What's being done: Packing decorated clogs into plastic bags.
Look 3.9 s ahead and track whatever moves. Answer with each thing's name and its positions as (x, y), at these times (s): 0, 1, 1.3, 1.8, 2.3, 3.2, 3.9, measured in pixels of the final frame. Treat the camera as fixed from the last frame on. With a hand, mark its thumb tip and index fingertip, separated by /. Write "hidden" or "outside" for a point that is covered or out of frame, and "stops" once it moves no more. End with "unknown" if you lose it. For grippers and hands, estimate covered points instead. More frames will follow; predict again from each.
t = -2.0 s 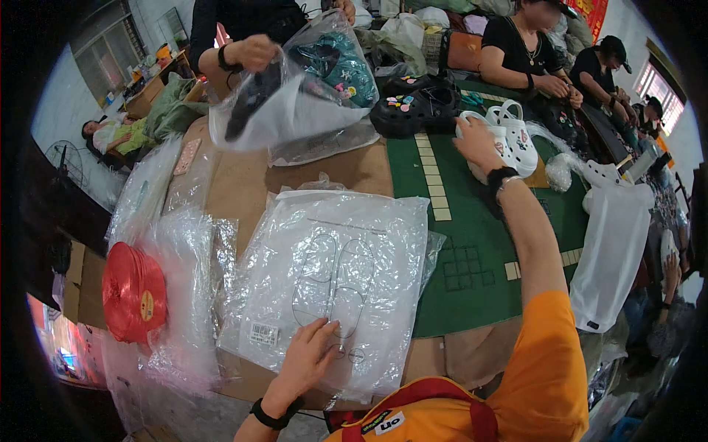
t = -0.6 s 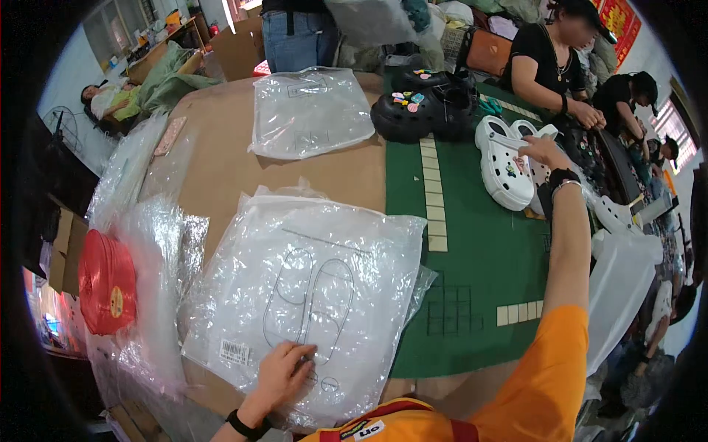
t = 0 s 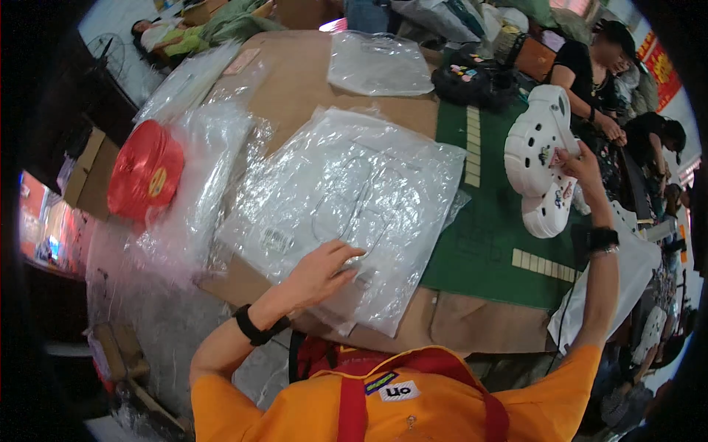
white clog with charms: (537, 141) (350, 224) (365, 212) (346, 230) (327, 231) (238, 215) (207, 221)
white clog with charms: (550, 204) (353, 301) (378, 301) (388, 285) (363, 291) (296, 243) (260, 247)
plastic bag with slipper print: (348, 210) (348, 210) (348, 210) (348, 210) (348, 210) (367, 224) (351, 221)
left hand: (353, 271)/(360, 249) (332, 265)/(333, 240) (355, 244)/(354, 230) (364, 272)/(357, 245) (353, 250)/(351, 236) (264, 236)/(255, 213) (229, 243)/(222, 223)
right hand: (559, 152)/(561, 143) (404, 303)/(393, 297) (414, 298)/(410, 293) (420, 266)/(409, 260) (413, 274)/(408, 268) (383, 327)/(379, 316) (384, 321)/(376, 313)

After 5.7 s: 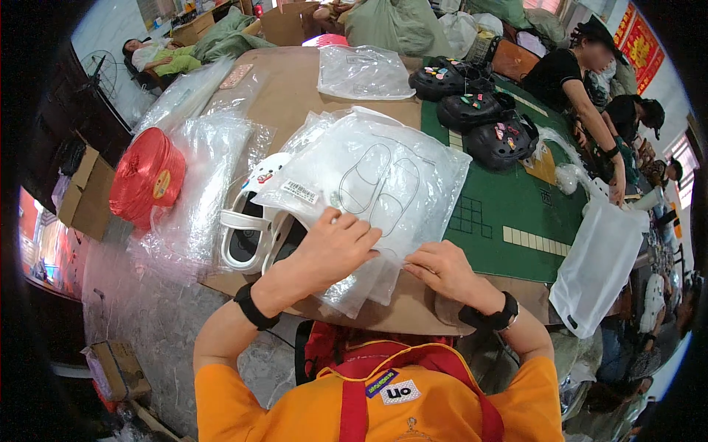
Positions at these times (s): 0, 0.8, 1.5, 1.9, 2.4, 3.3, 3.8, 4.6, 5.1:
white clog with charms: (252, 212) (252, 212) (252, 212) (263, 196) (263, 206) (269, 197) stops
white clog with charms: (290, 232) (290, 232) (290, 232) (290, 232) (290, 232) (290, 232) (290, 232) (302, 234) (305, 237)
plastic bag with slipper print: (371, 186) (380, 201) (403, 204) (421, 188) (471, 126) (417, 190) (412, 188) (404, 186) (399, 187)
left hand: (370, 252)/(379, 232) (369, 259)/(379, 254) (342, 208)/(376, 176) (267, 229)/(256, 224) (246, 240)/(223, 233) (272, 246)/(245, 212) (287, 236)/(267, 209) (278, 281)/(275, 262) (290, 231)/(268, 217)
right hand: (412, 270)/(409, 265) (431, 269)/(423, 261) (473, 258)/(471, 220) (491, 233)/(488, 207) (538, 167)/(567, 137) (481, 218)/(493, 183) (473, 218)/(486, 181) (463, 217)/(476, 179) (459, 218)/(471, 179)

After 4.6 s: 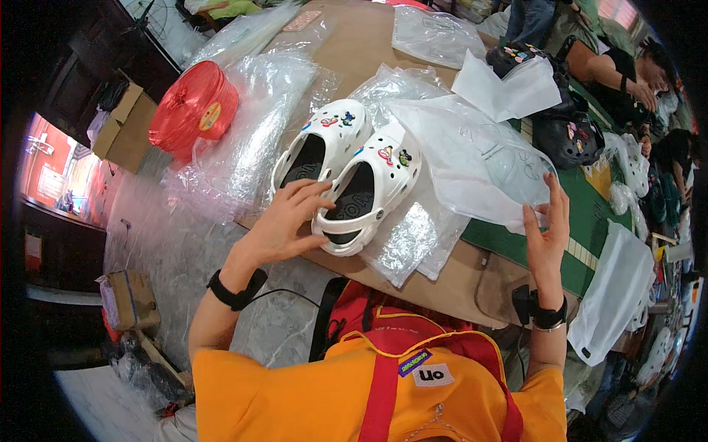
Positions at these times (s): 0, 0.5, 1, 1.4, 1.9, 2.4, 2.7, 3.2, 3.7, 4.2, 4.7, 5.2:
white clog with charms: (321, 146) (322, 145) (314, 133) (406, 164) (451, 182) (392, 168) (365, 166) (358, 167) (367, 176) (365, 181) (360, 188) (360, 187)
white clog with charms: (368, 190) (365, 192) (358, 178) (406, 269) (434, 272) (405, 240) (400, 231) (404, 218) (405, 227) stops
plastic bag with slipper print: (478, 160) (473, 160) (485, 158) (503, 153) (490, 144) (493, 163) (484, 162) (464, 153) (450, 158) stops
left hand: (323, 236)/(324, 215) (344, 184)/(322, 166) (323, 171)/(311, 163) (347, 235)/(365, 200) (400, 239)/(419, 205) (380, 220)/(378, 199) (378, 205)/(360, 194) (377, 202)/(359, 192) (371, 153)/(364, 142) (345, 170)/(346, 168) (360, 171)/(364, 142) (342, 149)/(349, 133)
right hand: (529, 208)/(551, 172) (526, 208)/(547, 171) (532, 208)/(561, 171) (501, 217)/(525, 172) (504, 224)/(519, 180) (500, 238)/(499, 192) (483, 234)/(477, 188) (442, 237)/(430, 193) (438, 259)/(428, 224) (437, 256)/(449, 241) (438, 245)/(441, 239) (433, 256)/(445, 243)

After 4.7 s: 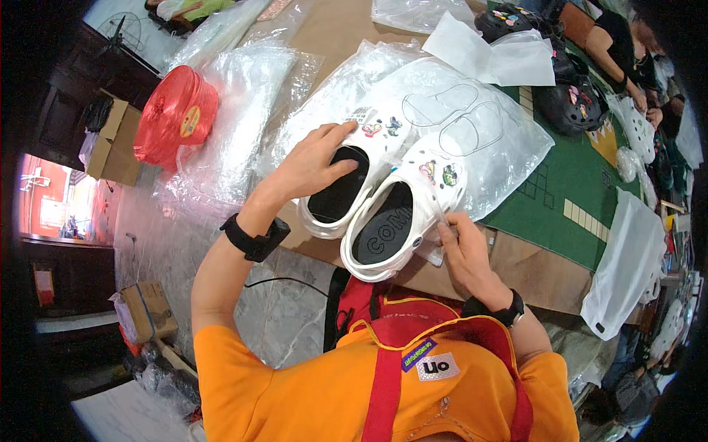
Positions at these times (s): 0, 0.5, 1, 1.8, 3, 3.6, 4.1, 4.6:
white clog with charms: (352, 175) (354, 173) (354, 173) (378, 131) (357, 141) stops
white clog with charms: (403, 210) (403, 210) (403, 210) (489, 150) (424, 154) stops
plastic bag with slipper print: (442, 138) (443, 138) (442, 141) (425, 157) (387, 173) (377, 181) stops
left hand: (349, 158)/(351, 126) (330, 135)/(336, 118) (332, 150)/(338, 131) (307, 118)/(323, 112) (272, 209)/(278, 201) (335, 272)/(340, 263) (446, 295)/(454, 282) (432, 291)/(440, 291)
right hand: (440, 229)/(443, 222) (436, 240)/(448, 225) (443, 232)/(443, 225) (539, 169)/(524, 173) (461, 269)/(466, 261) (456, 272)/(464, 257) (454, 283)/(462, 265) (444, 290)/(450, 275)

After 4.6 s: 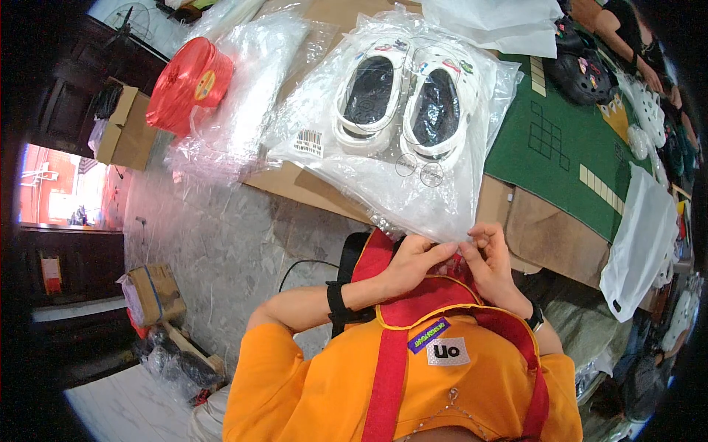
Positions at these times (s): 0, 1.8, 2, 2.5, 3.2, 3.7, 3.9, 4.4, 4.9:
plastic bag with slipper print: (396, 135) (392, 142) (392, 138) (390, 137) (392, 137) (392, 125) stops
left hand: (452, 245)/(459, 247) (375, 205)/(385, 220) (405, 215)/(412, 226) (400, 205)/(403, 219) (356, 188)/(358, 197) (377, 185)/(383, 174) (396, 193)/(403, 183) (434, 205)/(438, 194) (438, 213)/(437, 207)
right hand: (464, 245)/(469, 228) (465, 250)/(476, 224) (457, 243)/(471, 219) (459, 244)/(469, 230) (469, 241)/(476, 228) (475, 226)/(477, 211) (480, 221)/(481, 211) (475, 214)/(477, 205) (469, 221)/(472, 213)

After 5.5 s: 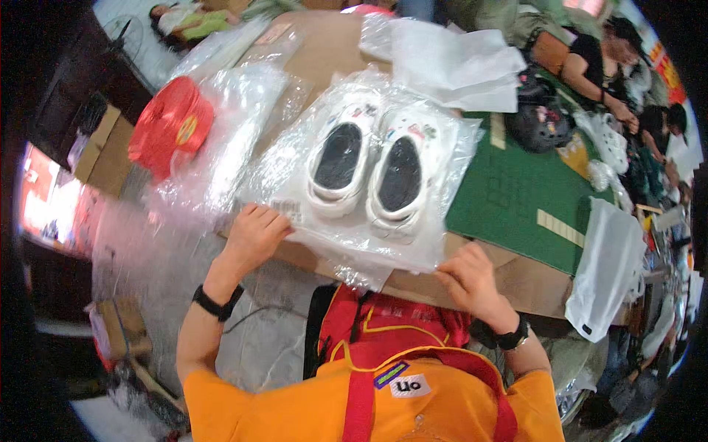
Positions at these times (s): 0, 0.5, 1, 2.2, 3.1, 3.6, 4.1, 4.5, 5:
white clog with charms: (342, 155) (342, 155) (348, 145) (420, 13) (379, 11) (371, 21) stops
white clog with charms: (403, 173) (403, 173) (401, 161) (467, 52) (424, 22) (405, 30) (405, 30) (405, 30) hidden
plastic bag with slipper print: (368, 182) (373, 170) (371, 163) (426, 77) (393, 19) (380, 33) stops
white-backed plastic bag with slipper print: (456, 66) (456, 66) (456, 66) (456, 66) (456, 66) (456, 66) (454, 74) (480, 39) (468, 103)
left hand: (288, 229)/(283, 227) (296, 183)/(289, 177) (339, 180)/(319, 145) (347, 149)/(333, 115) (323, 253)/(321, 224) (322, 254)/(319, 225) (326, 244)/(322, 218) (327, 240)/(322, 212) (383, 146)/(329, 90)
right hand: (438, 274)/(443, 268) (427, 242)/(451, 205) (408, 198)/(424, 192) (489, 136)/(447, 128) (434, 25)/(418, 24) (475, 90)/(476, 75) (489, 44)/(489, 45) outside (578, 67)/(561, 59)

